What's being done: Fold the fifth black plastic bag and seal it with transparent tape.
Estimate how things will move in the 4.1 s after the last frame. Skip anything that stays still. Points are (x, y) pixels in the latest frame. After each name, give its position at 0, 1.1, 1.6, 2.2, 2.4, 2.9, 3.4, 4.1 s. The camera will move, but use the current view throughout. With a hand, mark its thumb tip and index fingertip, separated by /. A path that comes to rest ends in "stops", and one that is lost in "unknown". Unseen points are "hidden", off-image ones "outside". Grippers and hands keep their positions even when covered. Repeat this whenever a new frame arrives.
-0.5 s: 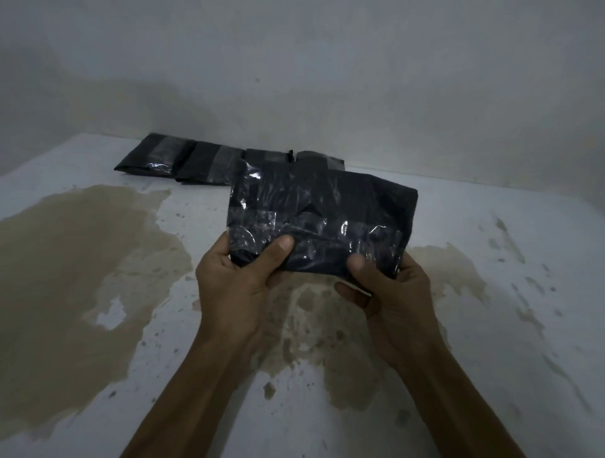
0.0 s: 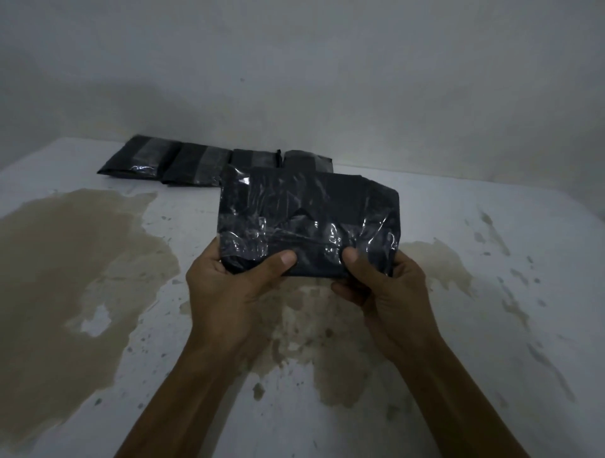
black taped plastic package: (309, 222) (366, 226) (402, 214) (385, 228) (388, 220) (377, 196) (372, 195) (371, 191)
left hand: (293, 255)/(273, 230) (332, 229)/(317, 208) (383, 204)/(374, 192) (378, 202)/(372, 189) (363, 201)/(360, 188) (332, 235)/(332, 237) stops
right hand: (349, 254)/(348, 237) (435, 224)/(419, 223) (424, 246)/(418, 233) (418, 218)/(419, 210) (412, 216)/(418, 200) (399, 186)/(406, 176) (367, 197)/(371, 193) (368, 191)/(371, 195)

